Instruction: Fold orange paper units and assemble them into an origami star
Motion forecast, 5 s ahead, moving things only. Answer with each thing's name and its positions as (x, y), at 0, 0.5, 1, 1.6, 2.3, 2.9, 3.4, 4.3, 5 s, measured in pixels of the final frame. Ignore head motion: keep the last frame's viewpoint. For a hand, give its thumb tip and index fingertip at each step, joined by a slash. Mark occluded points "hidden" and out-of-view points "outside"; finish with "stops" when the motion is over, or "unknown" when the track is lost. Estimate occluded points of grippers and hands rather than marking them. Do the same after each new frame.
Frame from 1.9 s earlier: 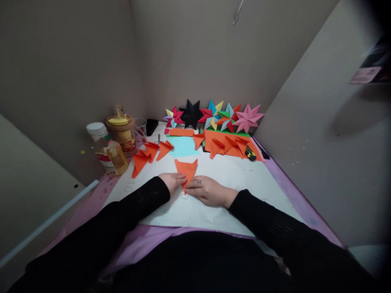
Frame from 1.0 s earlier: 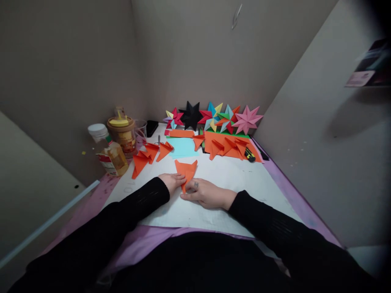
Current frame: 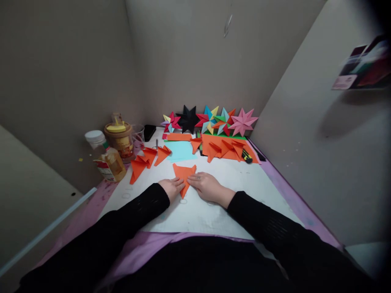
left hand: (175, 195)/(184, 185) (175, 195)/(185, 184) (174, 195)/(183, 191) (171, 198)/(185, 189) (172, 198)/(184, 188) (172, 198)/(184, 188) (175, 196)/(184, 188) (170, 174)/(177, 171) (175, 188)/(185, 187)
right hand: (195, 185)/(186, 182) (199, 178)/(190, 173) (193, 189)/(185, 187) (190, 199)/(182, 199) (192, 193)/(184, 196) (201, 169)/(195, 169) (194, 188)/(186, 191) (189, 196)/(182, 196) (188, 199)/(182, 200)

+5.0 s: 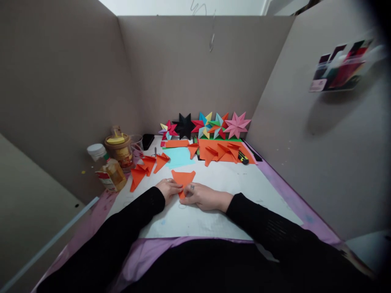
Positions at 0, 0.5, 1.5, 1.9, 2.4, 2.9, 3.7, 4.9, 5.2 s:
folded orange paper unit: (183, 181) (183, 183) (184, 183) (186, 177) (178, 171) (178, 174) (173, 173) (174, 170) (170, 171)
left hand: (175, 194)/(184, 192) (172, 189)/(176, 194) (178, 183)/(175, 185) (180, 182)/(175, 175) (180, 178)/(177, 178) (181, 180)/(180, 179) (185, 185)/(184, 180) (183, 181)/(180, 179) (185, 184)/(184, 183)
right hand: (187, 204)/(182, 206) (197, 185)/(187, 185) (191, 180)/(192, 170) (188, 180)/(186, 171) (189, 188)/(187, 175) (189, 190)/(186, 181) (188, 184)/(183, 182) (185, 187)/(187, 188) (187, 186)/(188, 182)

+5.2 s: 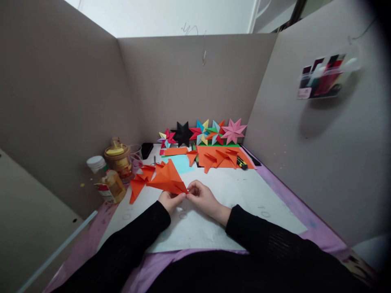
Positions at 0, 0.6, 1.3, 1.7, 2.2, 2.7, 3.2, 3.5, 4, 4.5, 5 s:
folded orange paper unit: (170, 180) (175, 178) (190, 178) (203, 170) (199, 176) (192, 172) (194, 172) (187, 169) (187, 179) (182, 179) (191, 176)
left hand: (186, 193)/(184, 192) (186, 195)/(186, 193) (192, 198)/(188, 204) (191, 200)/(190, 204) (191, 198)/(187, 205) (187, 194)/(184, 201) (188, 195)/(184, 202) (186, 191)/(183, 197) (179, 191)/(177, 182) (184, 194)/(181, 194) (187, 201)/(184, 187)
right hand: (187, 195)/(188, 190) (187, 199)/(191, 201) (186, 195)/(187, 196) (194, 183)/(199, 186) (194, 182)/(197, 184) (187, 190)/(192, 195) (211, 165)/(214, 171) (198, 178)/(198, 180) (189, 193)/(187, 195) (192, 189)/(193, 193) (190, 189)/(189, 190)

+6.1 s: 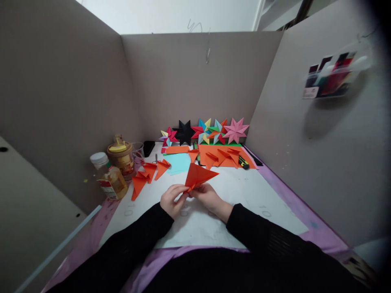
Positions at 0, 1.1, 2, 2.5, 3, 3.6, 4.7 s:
folded orange paper unit: (198, 177) (187, 180) (194, 173) (197, 172) (203, 168) (195, 174) (186, 187)
left hand: (185, 195)/(189, 189) (184, 187)/(180, 194) (185, 188)/(184, 191) (190, 194)/(185, 200) (189, 196)/(188, 198) (188, 193)/(186, 197) (170, 179)/(169, 182)
right hand: (189, 192)/(188, 193) (186, 197)/(187, 198) (190, 188)/(192, 190) (189, 189)/(194, 194) (195, 182)/(199, 187) (188, 191)/(193, 195) (188, 207)/(185, 206)

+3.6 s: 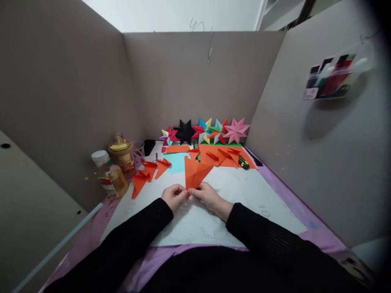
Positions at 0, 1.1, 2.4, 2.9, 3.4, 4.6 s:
folded orange paper unit: (195, 173) (186, 186) (179, 182) (171, 177) (176, 173) (188, 188)
left hand: (188, 192)/(186, 196) (170, 178)/(169, 181) (183, 187)/(181, 183) (174, 180)/(172, 177) (167, 175)/(167, 175) (182, 184)/(180, 180)
right hand: (188, 190)/(193, 194) (188, 205)/(185, 205) (187, 204)/(187, 205) (186, 197)/(191, 198) (195, 182)/(198, 186) (193, 188)/(187, 185)

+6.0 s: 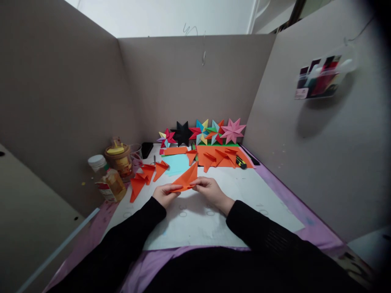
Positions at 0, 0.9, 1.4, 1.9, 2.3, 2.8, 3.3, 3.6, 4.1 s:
folded orange paper unit: (186, 180) (187, 178) (187, 182) (178, 186) (180, 187) (181, 188) (191, 176) stops
left hand: (180, 192)/(182, 186) (179, 187)/(175, 188) (184, 192)/(175, 179) (180, 185)/(177, 185) (182, 187)/(178, 186) (182, 186)/(179, 187) (186, 194)/(177, 180) (184, 191)/(180, 187) (181, 186)/(173, 185)
right hand: (194, 187)/(190, 185) (194, 182)/(198, 182) (193, 183)/(201, 180) (189, 189)/(189, 187) (190, 186)/(190, 189) (188, 189)/(188, 191) (195, 178)/(197, 183) stops

